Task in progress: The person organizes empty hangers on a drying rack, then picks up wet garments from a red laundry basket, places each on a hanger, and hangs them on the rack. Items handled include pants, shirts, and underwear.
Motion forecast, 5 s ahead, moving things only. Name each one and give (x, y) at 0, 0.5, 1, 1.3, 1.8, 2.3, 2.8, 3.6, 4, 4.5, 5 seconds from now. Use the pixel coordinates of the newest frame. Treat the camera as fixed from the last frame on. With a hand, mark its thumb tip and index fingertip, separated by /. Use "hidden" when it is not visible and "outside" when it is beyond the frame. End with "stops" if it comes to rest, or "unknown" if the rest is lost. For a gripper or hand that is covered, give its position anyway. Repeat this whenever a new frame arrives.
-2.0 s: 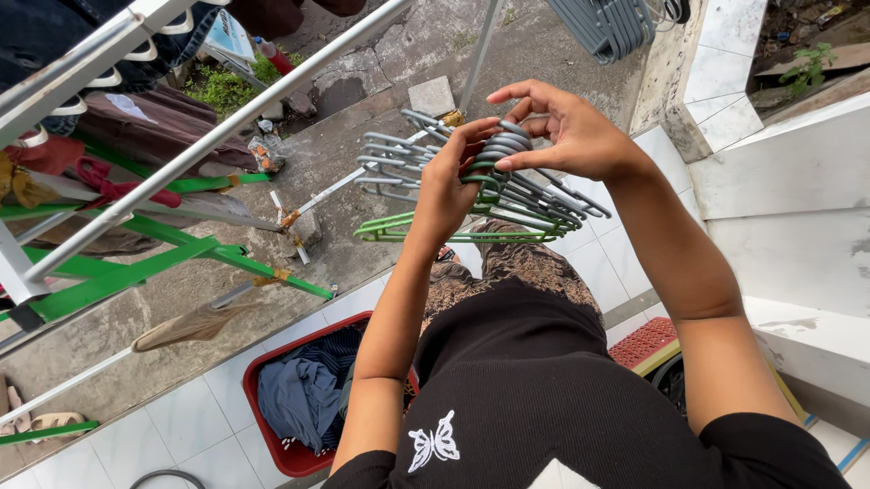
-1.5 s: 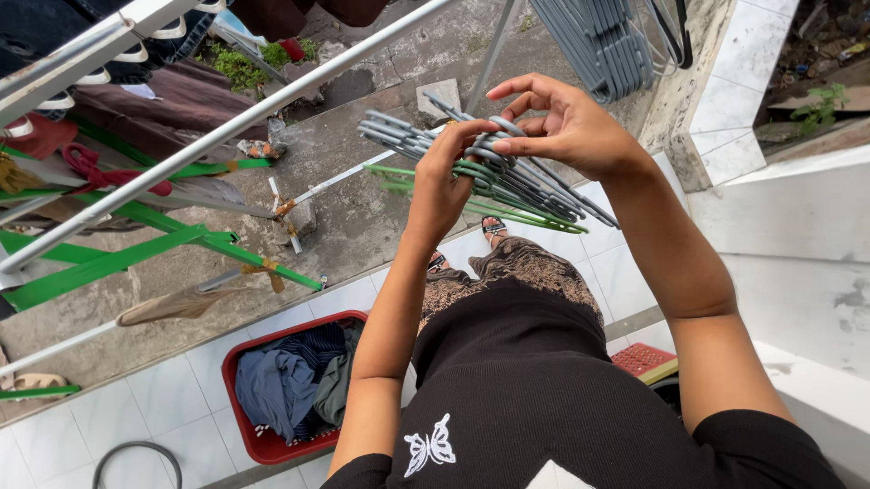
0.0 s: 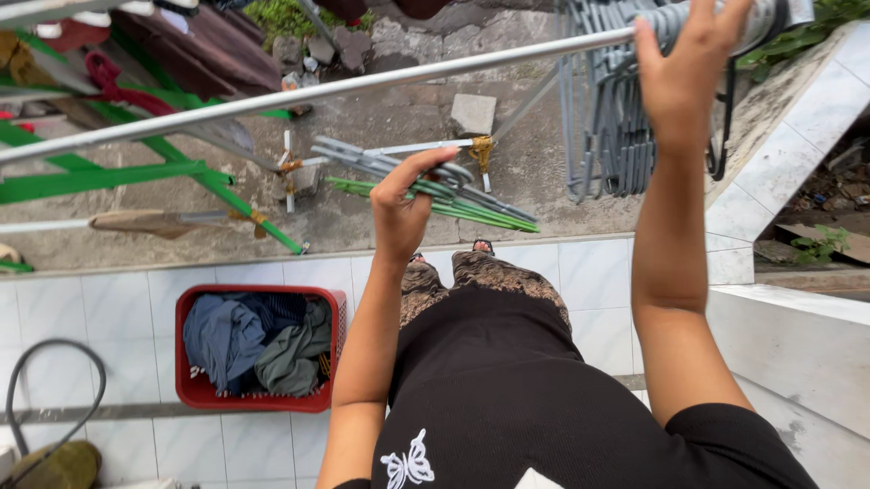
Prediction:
large bunch of gray hangers: (618, 102) (589, 131) (589, 131) (589, 131) hidden hidden hidden hidden hidden hidden hidden
small bunch of gray hangers: (428, 177) (440, 190) (439, 176) (427, 191) (448, 196) (435, 167) (528, 147) (539, 145) (569, 137) hidden hidden
bunch of green hangers: (442, 202) (458, 206) (454, 197) (449, 180) (469, 168) (571, 170) (648, 285) (577, 289) (567, 290) (567, 228) (576, 81)
left hand: (428, 184)/(448, 149) (444, 197)/(461, 154) (446, 191)/(440, 159) (452, 178)/(442, 143) (452, 166)/(445, 134) (429, 145)/(432, 128) (545, 107)/(544, 91) (569, 80)/(566, 39) (593, 95)/(593, 50) (588, 84)/(589, 47) (518, 77)/(521, 25)
right hand: (649, 17)/outside (494, 161)/(494, 140) (460, 211)/(464, 202) (437, 211)/(463, 169) (467, 195)/(478, 167) (578, 187)/(579, 174) (659, 282)/(662, 275) (617, 295)/(618, 274) (614, 294)/(612, 275) (619, 248)/(621, 230) (592, 87)/(603, 75)

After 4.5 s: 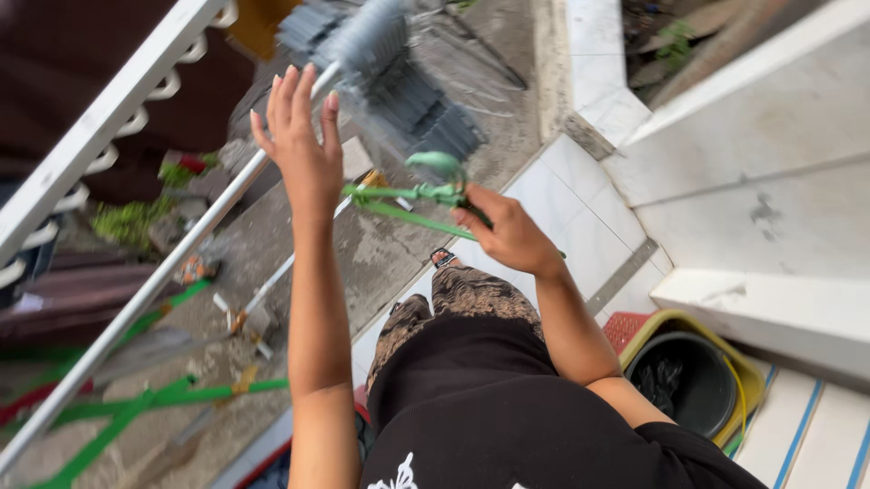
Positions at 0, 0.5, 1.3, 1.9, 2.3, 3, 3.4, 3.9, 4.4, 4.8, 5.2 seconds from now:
bunch of green hangers: (442, 204) (358, 81) (474, 265) stops
bunch of gold hangers: hidden hidden (394, 435) (394, 435) (394, 435) (394, 435) (367, 469) outside outside outside (486, 404)
left hand: (332, 100)/(310, 71) (278, 130)/(238, 95) (243, 236)/(180, 226) outside outside (405, 483)/(405, 485) outside outside outside (387, 488)/(378, 456) (498, 409)/(496, 380)
right hand: (452, 214)/(447, 197) (352, 91)/(356, 75) (330, 170)/(326, 149) outside outside (391, 430)/(387, 433) (367, 465)/(367, 473) outside outside (364, 483)/(353, 478) (469, 402)/(457, 384)

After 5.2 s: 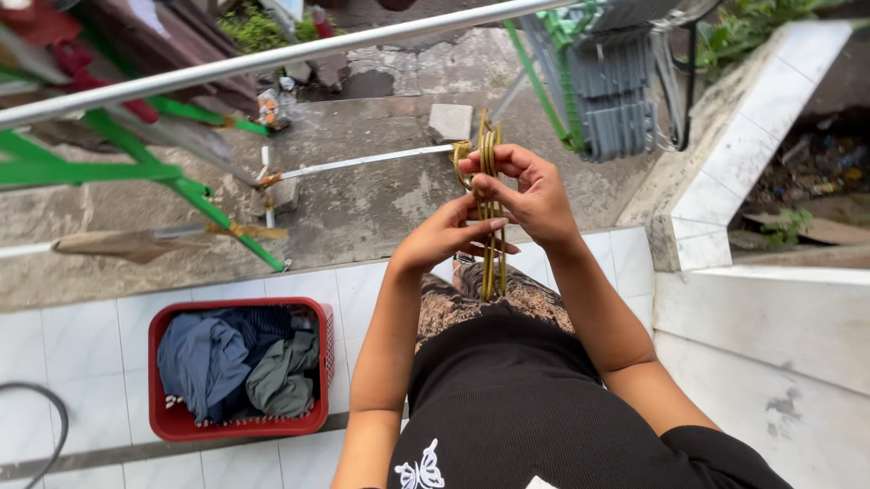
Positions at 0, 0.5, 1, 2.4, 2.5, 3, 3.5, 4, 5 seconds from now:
bunch of gold hangers: (489, 204) (549, 197) (576, 204) (754, 196) (751, 186) (721, 178) (742, 203) (699, 139) (678, 119)
left hand: (497, 221)/(504, 206) (546, 189)/(563, 191) (520, 160)/(539, 168) (782, 181)/(760, 150) (778, 103)/(772, 54) (801, 162)/(847, 123) (789, 178)/(820, 134) (704, 50)/outside (695, 47)/(701, 7)
right hand: (480, 179)/(477, 156) (582, 170)/(581, 156) (600, 181)/(601, 172) (860, 177)/(856, 176) (848, 177)/(847, 173) (821, 168)/(826, 172) (819, 182)/(824, 189) (788, 110)/(790, 113) (750, 68)/(760, 71)

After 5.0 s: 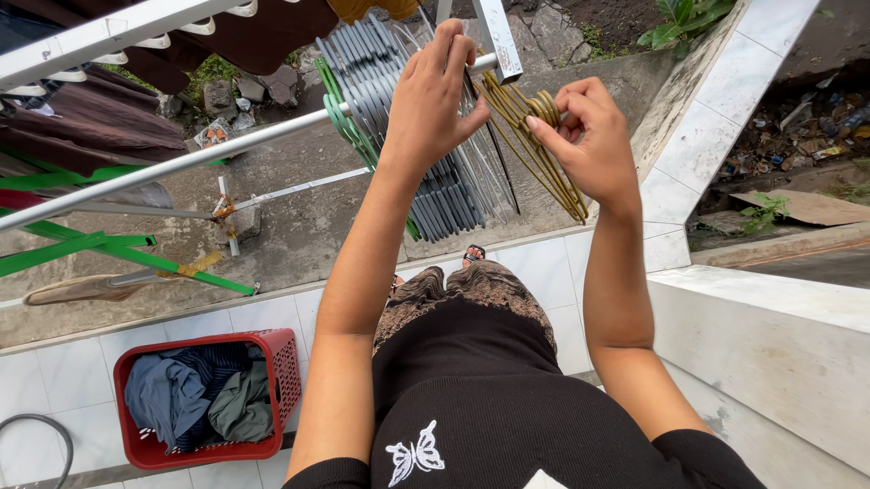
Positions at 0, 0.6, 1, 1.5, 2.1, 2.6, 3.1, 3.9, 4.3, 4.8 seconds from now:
bunch of gold hangers: (533, 143) (509, 98) (511, 93) (521, 96) (521, 96) hidden hidden hidden hidden hidden
blue-gray shirt: (166, 397) (166, 397) (166, 397) (166, 397) (166, 397) (166, 397) (166, 397) (167, 434) outside outside
left hand: (481, 95)/(466, 56) (483, 97)/(464, 37) (480, 95)/(461, 23) (461, 89)/(436, 32) (274, 273)/(224, 266) (239, 457)/(195, 487) outside outside outside outside
right hand: (533, 121)/(548, 121) (481, 71)/(498, 68) (481, 65)/(502, 37) (508, 76)/(525, 41) (268, 293)/(236, 266) (229, 487)/(183, 472) (230, 455)/(199, 454) (199, 430)/(196, 418) outside outside

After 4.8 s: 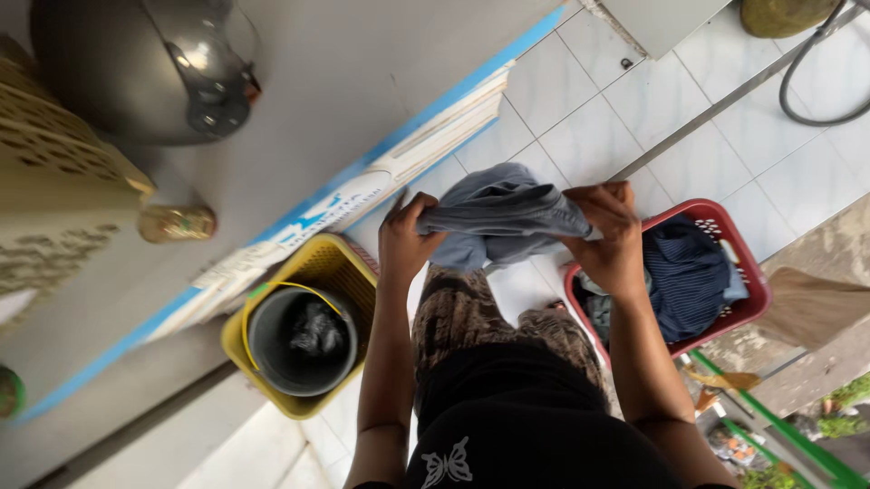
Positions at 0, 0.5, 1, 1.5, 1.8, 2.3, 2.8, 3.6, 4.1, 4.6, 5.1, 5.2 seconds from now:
blue-gray shirt: (500, 215) (446, 165) (546, 192) (650, 180) (679, 218) (613, 203) (667, 158) (602, 148) (501, 282) (465, 293) (532, 282) (544, 272)
left hand: (451, 225)/(437, 207) (389, 193)/(368, 170) (468, 187)/(457, 174) (657, 246)/(663, 163) (670, 193)/(696, 153) (593, 141)/(572, 91) (498, 113)/(490, 108) (450, 80)/(436, 93) (419, 263)/(422, 256) (349, 281)/(351, 276) (409, 265)/(404, 264) (429, 262)/(419, 262)
right hand: (551, 229)/(556, 207) (504, 164)/(514, 146) (632, 199)/(642, 183) (696, 208)/(697, 174) (665, 215)/(710, 174) (692, 195)/(703, 172) (823, 122)/(811, 134) (820, 128)/(846, 90) (600, 258)/(590, 249) (578, 259)/(576, 253) (642, 216)/(634, 212) (669, 193)/(671, 187)

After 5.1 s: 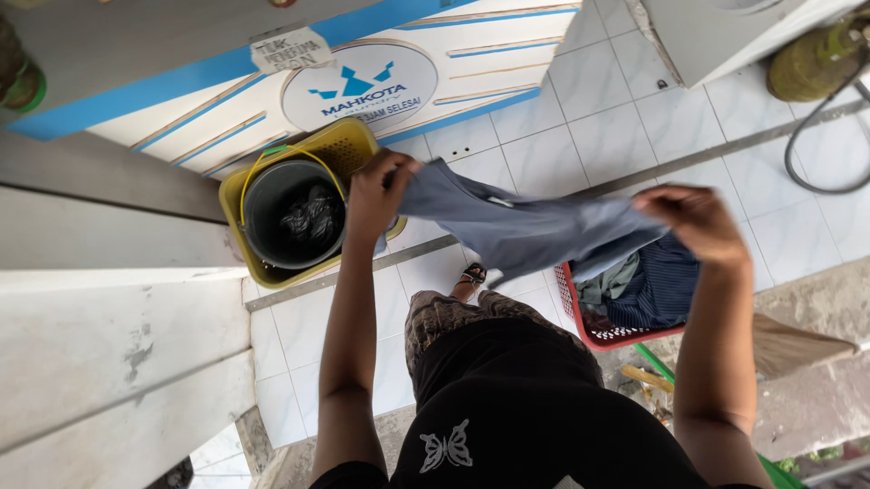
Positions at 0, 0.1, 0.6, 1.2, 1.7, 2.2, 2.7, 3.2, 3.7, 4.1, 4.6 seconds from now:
blue-gray shirt: (523, 228) (537, 223) (562, 196) (610, 175) (741, 267) (683, 477) outside outside outside outside outside
left hand: (416, 167)/(411, 166) (436, 173)/(426, 170) (464, 150)/(459, 152) (529, 75)/(523, 73) (768, 197)/(761, 178) (806, 406)/(809, 419) outside outside outside outside outside
right hand: (642, 204)/(636, 199) (675, 189)/(678, 185) (734, 181)/(729, 192) (740, 204)/(733, 215) (813, 418)/(813, 423) outside outside outside outside outside outside

